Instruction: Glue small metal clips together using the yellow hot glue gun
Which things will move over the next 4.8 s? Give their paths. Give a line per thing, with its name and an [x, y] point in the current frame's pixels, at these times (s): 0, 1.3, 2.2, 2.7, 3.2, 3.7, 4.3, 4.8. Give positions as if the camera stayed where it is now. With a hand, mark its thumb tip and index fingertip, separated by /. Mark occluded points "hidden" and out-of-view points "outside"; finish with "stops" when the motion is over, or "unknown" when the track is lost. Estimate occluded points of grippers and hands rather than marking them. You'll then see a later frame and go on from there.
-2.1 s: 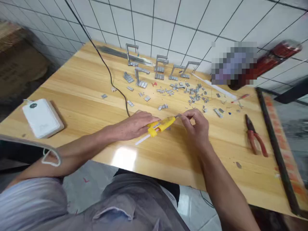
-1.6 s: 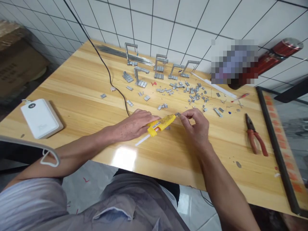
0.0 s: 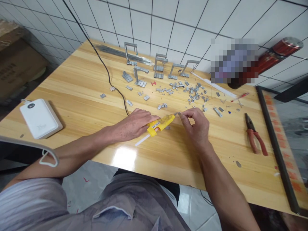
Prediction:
yellow hot glue gun: [161, 125] [89, 55] [92, 87] [89, 87] [87, 87] [94, 88] [90, 88] [89, 83]
small gray metal clip: [179, 114] [179, 114] [174, 116] stops
left hand: [151, 125]/[161, 121] [95, 69]/[95, 75] [96, 94]/[92, 104] unknown
right hand: [182, 114]/[181, 117] [181, 114]/[181, 117] [177, 117]/[176, 120] stops

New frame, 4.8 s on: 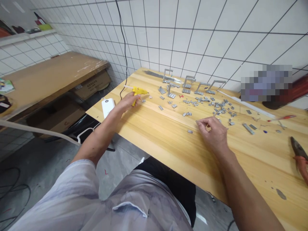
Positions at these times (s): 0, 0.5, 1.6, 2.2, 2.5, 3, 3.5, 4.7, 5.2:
yellow hot glue gun: [139, 92] [147, 103] [142, 95] [143, 94] [175, 109] [179, 124] [181, 128] stops
left hand: [140, 96]/[140, 99] [139, 104]/[141, 103] [142, 100]/[138, 103] [145, 100]/[141, 103] [172, 116]/[171, 116] [174, 129]/[177, 125] [174, 132]/[178, 127] stops

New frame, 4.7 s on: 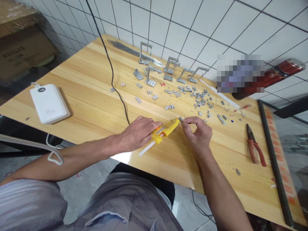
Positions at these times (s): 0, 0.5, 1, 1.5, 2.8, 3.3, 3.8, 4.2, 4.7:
yellow hot glue gun: [165, 130] [165, 130] [164, 128] [163, 128] [162, 126] [163, 126] [162, 127] [163, 127] [158, 121]

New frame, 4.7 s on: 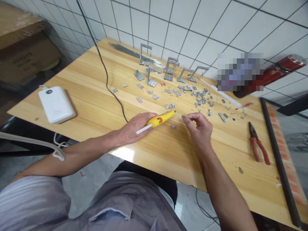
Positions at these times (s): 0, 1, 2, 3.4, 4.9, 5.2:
yellow hot glue gun: [160, 119] [108, 82] [142, 94] [163, 123] stops
left hand: [157, 127]/[160, 120] [109, 88]/[107, 95] [142, 105]/[138, 109] [158, 129]/[160, 125] [157, 128]/[160, 123] [159, 129]/[161, 126]

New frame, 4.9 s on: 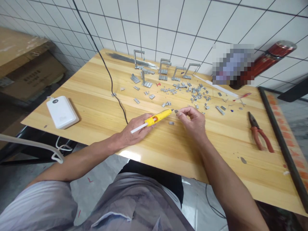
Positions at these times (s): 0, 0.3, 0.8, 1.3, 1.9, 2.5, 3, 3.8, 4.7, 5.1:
yellow hot glue gun: [157, 118] [159, 119] [159, 119] [157, 117] [158, 117] [157, 116] [160, 118] [158, 117] [157, 116] [153, 111]
left hand: [153, 124]/[156, 119] [155, 126]/[157, 122] [155, 125]/[157, 121] [153, 124]/[156, 121] [154, 125]/[155, 123] [154, 125]/[155, 121] [157, 127]/[158, 121] [155, 125]/[157, 121] [155, 124]/[155, 120] [152, 118]/[152, 116]

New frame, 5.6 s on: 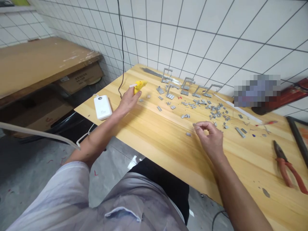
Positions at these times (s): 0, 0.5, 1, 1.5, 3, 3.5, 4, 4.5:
yellow hot glue gun: [139, 86] [139, 87] [143, 89] [144, 88] [147, 91] [154, 96] [183, 121] [182, 127]
small gray metal clip: [194, 124] [181, 118] hidden hidden [178, 127] [192, 123] [202, 126] [199, 123]
left hand: [142, 90]/[138, 91] [144, 91]/[140, 91] [146, 92]/[142, 91] [144, 94]/[142, 91] [148, 97]/[145, 94] [154, 103]/[152, 101] [179, 128]/[180, 124] [178, 132]/[180, 127]
right hand: [196, 126]/[196, 127] [183, 120]/[182, 121] [181, 127]/[180, 130] [181, 127]/[181, 129] [182, 127]/[183, 129] [193, 123]/[193, 123] [204, 127]/[204, 127] [201, 126]/[199, 126]

